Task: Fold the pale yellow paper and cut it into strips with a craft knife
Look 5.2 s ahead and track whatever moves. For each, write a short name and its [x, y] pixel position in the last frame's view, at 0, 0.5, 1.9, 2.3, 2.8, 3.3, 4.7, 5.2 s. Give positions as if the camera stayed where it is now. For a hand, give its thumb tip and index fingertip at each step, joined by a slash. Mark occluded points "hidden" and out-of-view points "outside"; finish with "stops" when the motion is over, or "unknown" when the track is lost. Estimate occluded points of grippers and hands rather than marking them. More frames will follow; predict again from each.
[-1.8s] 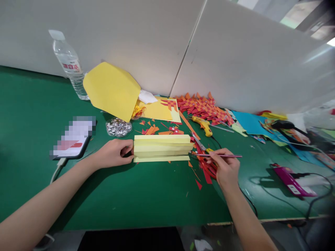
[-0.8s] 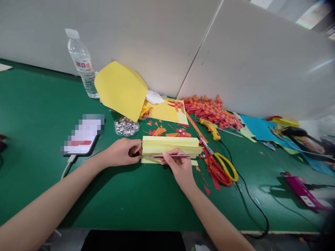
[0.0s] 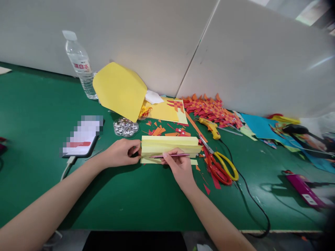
pale yellow accordion-folded paper: [170, 147] [170, 148] [161, 125] [165, 124] [166, 143] [165, 148] [166, 150] [167, 152]
slim pink craft knife: [170, 155] [171, 157] [185, 152] [210, 152] [201, 157] [200, 161] [180, 157] [208, 161]
narrow pale yellow paper strip: hidden hidden [170, 149] [177, 151] [183, 154] hidden hidden [202, 159]
left hand: [138, 156]/[131, 154] [139, 156]/[132, 153] [138, 134]/[125, 136] [137, 137]/[125, 138] [142, 155]/[129, 150] [141, 153]/[128, 147] [138, 158]/[132, 152] [139, 158]/[131, 153]
right hand: [164, 153]/[166, 157] [166, 153]/[168, 158] [180, 149]/[181, 153] [204, 147]/[206, 152] [195, 153]/[195, 157] [195, 157]/[198, 164] [176, 154]/[179, 158] [204, 158]/[206, 161]

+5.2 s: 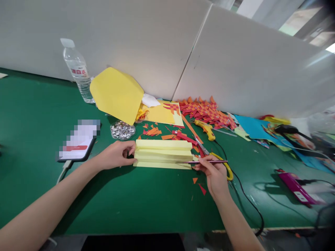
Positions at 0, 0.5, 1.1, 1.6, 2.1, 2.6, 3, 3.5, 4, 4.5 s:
slim pink craft knife: [203, 162] [228, 165] [170, 161] [191, 163] [218, 165] [222, 164] [222, 164] [170, 161] [207, 163] [230, 166]
right hand: [199, 158]/[201, 162] [222, 161]/[224, 164] [164, 159]/[165, 162] [187, 160]/[189, 163] [213, 162]/[214, 165] [218, 161]/[220, 164] [213, 158]/[213, 162] [166, 159]/[167, 162] [202, 160]/[203, 162] [223, 162]/[226, 164]

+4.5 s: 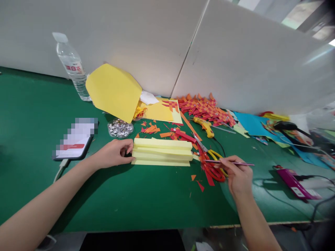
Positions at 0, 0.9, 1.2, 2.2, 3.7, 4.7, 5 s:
slim pink craft knife: [228, 162] [165, 159] [179, 160] [223, 166] [226, 164] [197, 164] [203, 169]
right hand: [222, 159]/[224, 161] [159, 158]/[160, 160] [175, 157]/[176, 161] [217, 163]/[218, 165] [219, 160]/[220, 162] [192, 161]/[191, 164] [196, 165]/[194, 167]

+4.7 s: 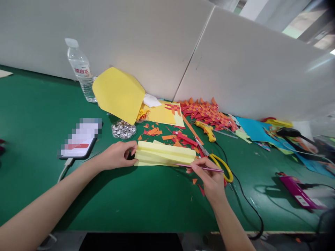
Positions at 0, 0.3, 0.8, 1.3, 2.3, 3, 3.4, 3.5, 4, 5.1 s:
slim pink craft knife: [199, 167] [204, 173] [194, 169] [199, 167] [224, 171] [186, 169] [163, 160] [162, 160] [169, 162] [180, 164]
right hand: [193, 164]/[192, 167] [197, 168]/[196, 171] [189, 165]/[189, 168] [195, 164]/[195, 167] [217, 167]/[217, 168] [181, 165]/[180, 168] [157, 159]/[158, 162] [156, 158]/[158, 161] [163, 160]/[164, 163] [174, 162]/[175, 164]

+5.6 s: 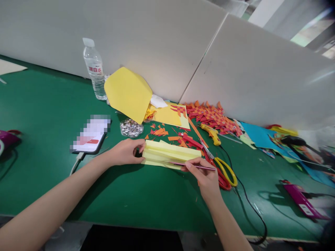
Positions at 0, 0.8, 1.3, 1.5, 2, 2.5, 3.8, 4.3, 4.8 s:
slim pink craft knife: [192, 166] [183, 165] [191, 168] [191, 168] [170, 162] [167, 161] stops
right hand: [186, 163]/[185, 166] [177, 162]/[178, 165] [185, 165]/[185, 167] [185, 165]/[185, 168] [165, 160]/[165, 162] stops

